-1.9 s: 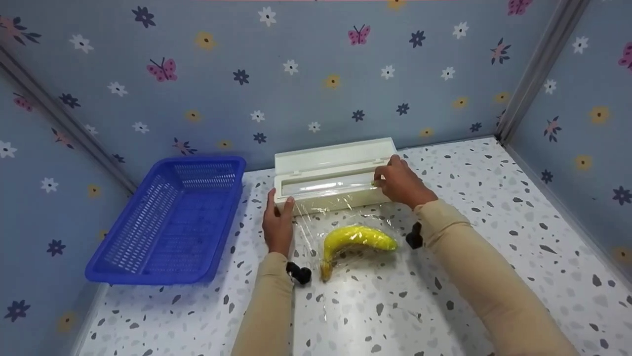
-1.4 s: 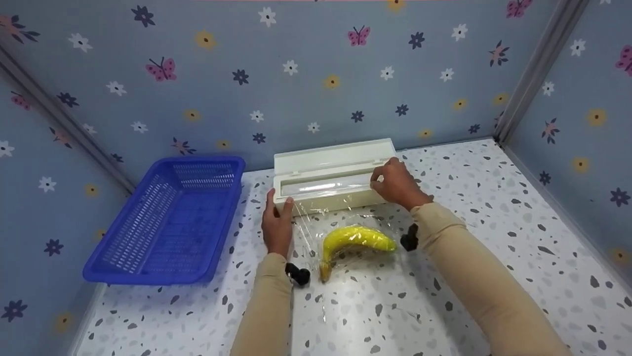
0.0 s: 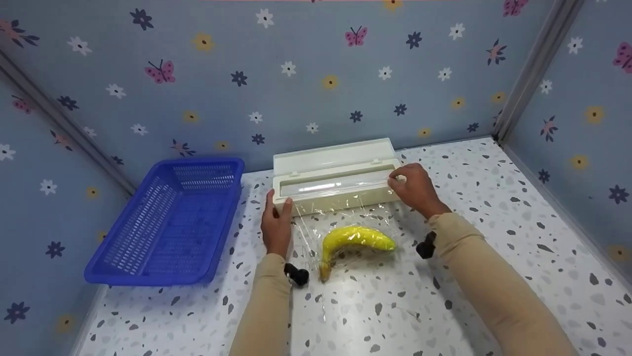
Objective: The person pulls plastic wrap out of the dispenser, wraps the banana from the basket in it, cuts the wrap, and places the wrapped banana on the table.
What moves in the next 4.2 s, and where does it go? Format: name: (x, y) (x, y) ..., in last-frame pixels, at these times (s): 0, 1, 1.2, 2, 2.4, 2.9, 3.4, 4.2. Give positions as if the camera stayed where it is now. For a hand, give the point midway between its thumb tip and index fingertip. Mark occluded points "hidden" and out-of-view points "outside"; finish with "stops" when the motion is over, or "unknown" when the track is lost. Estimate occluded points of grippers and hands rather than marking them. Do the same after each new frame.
left hand: (274, 189) (274, 189) (274, 190) (273, 190) (274, 197) (280, 206) (286, 203) (289, 203)
right hand: (382, 175) (385, 174) (386, 174) (395, 174) (399, 180) (389, 184) (388, 187) (393, 186)

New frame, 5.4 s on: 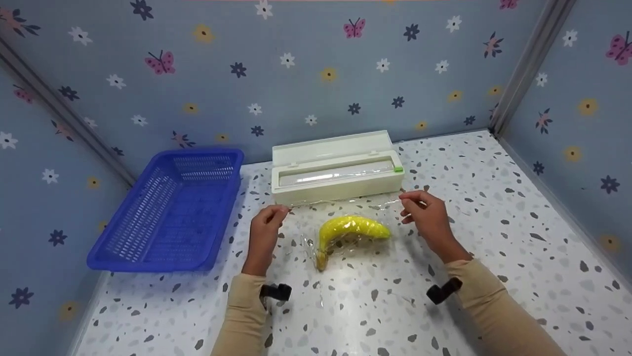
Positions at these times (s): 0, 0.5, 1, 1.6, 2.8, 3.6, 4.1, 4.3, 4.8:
left hand: (282, 204) (280, 207) (278, 212) (281, 222) (322, 242) (314, 232) (313, 231) (312, 229) (310, 226)
right hand: (393, 194) (394, 202) (392, 217) (396, 220) (396, 221) (379, 226) (379, 220) (371, 213) (357, 212)

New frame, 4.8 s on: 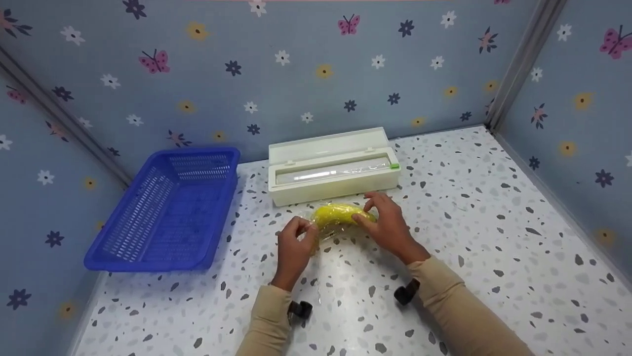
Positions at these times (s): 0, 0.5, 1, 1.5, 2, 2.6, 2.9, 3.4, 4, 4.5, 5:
left hand: (307, 224) (287, 216) (297, 200) (307, 200) (317, 216) (324, 219) (326, 220) (301, 210) (299, 218) (302, 213) (288, 231)
right hand: (353, 209) (346, 209) (346, 209) (346, 209) (345, 209) (344, 210) stops

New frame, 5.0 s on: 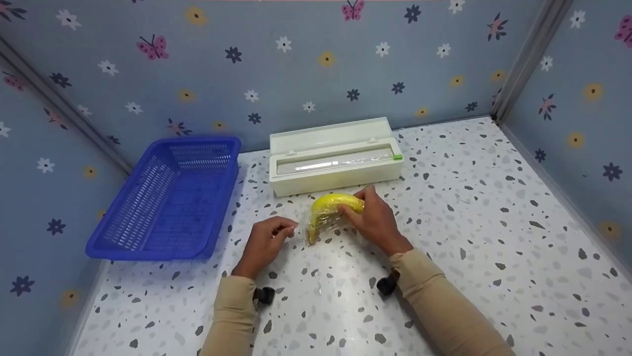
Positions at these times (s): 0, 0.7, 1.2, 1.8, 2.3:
left hand: (289, 222) (309, 232) (309, 223) (317, 232) (306, 223)

